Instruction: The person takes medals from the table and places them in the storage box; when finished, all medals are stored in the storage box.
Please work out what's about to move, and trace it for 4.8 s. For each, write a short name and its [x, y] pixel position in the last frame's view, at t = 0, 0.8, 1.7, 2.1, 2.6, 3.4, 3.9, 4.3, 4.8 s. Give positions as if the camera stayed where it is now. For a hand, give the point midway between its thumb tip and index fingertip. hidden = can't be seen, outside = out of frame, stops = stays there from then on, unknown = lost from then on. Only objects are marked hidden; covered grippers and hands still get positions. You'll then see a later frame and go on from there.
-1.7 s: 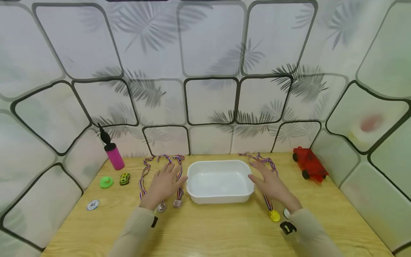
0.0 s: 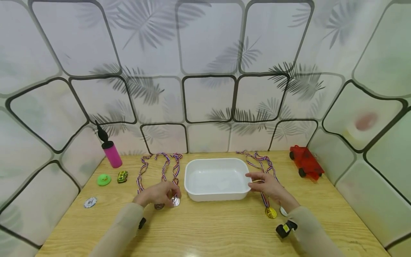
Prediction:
silver medal with striped ribbon: [175, 201] [178, 173] [178, 137] [177, 125] [183, 112] [200, 131] [207, 144] [215, 151] [221, 157]
left hand: [177, 202] [180, 171] [177, 134] [178, 123] [183, 111] [200, 129] [207, 141] [215, 149] [221, 154]

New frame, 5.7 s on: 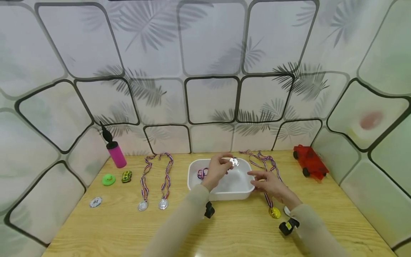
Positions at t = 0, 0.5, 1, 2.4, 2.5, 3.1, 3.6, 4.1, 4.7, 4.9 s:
silver medal with striped ribbon: [234, 163] [238, 167] [241, 177] [241, 181] stops
left hand: [232, 159] [237, 165] [238, 177] [238, 176] [236, 175] [223, 166] [206, 164] [190, 169] [176, 177] [171, 181]

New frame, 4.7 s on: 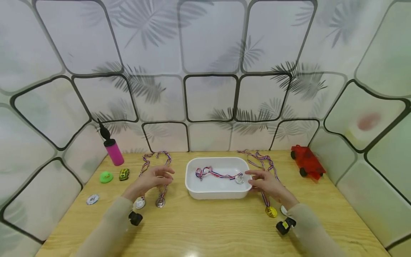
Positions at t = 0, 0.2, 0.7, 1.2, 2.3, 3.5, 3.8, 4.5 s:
silver medal with striped ribbon: [160, 202] [160, 202] [160, 202] [161, 203] [167, 184] [170, 151] [170, 141] [172, 123]
left hand: [173, 176] [169, 179] [161, 194] [163, 202] [169, 178] [172, 150] [171, 141] [174, 122]

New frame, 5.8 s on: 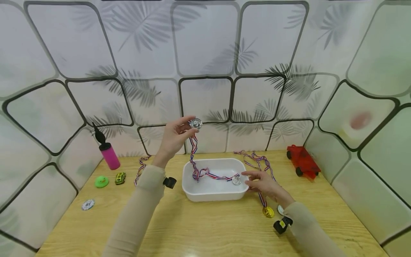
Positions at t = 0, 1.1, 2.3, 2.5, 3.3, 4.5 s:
silver medal with striped ribbon: [196, 124] [206, 145] [223, 156] [224, 163] [226, 174] [227, 182]
left hand: [196, 123] [207, 145] [224, 156] [224, 162] [224, 174] [225, 175]

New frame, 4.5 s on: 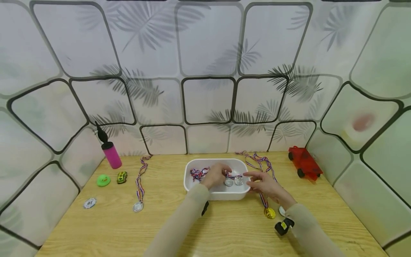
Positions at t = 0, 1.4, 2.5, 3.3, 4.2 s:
left hand: [227, 175] [199, 165] [162, 179] [143, 198] [143, 203]

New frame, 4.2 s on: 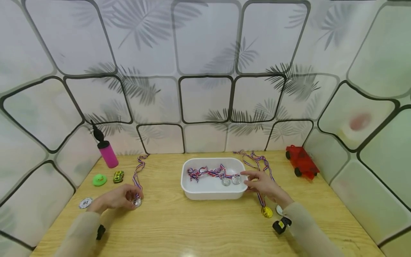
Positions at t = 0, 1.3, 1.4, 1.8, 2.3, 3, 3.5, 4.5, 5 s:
silver medal with striped ribbon: [137, 202] [149, 175] [152, 170] [155, 155] [157, 142] [166, 131] [177, 118] [195, 126] [207, 146]
left hand: [140, 203] [153, 174] [154, 169] [156, 155] [158, 141] [167, 130] [178, 118] [197, 126] [207, 146]

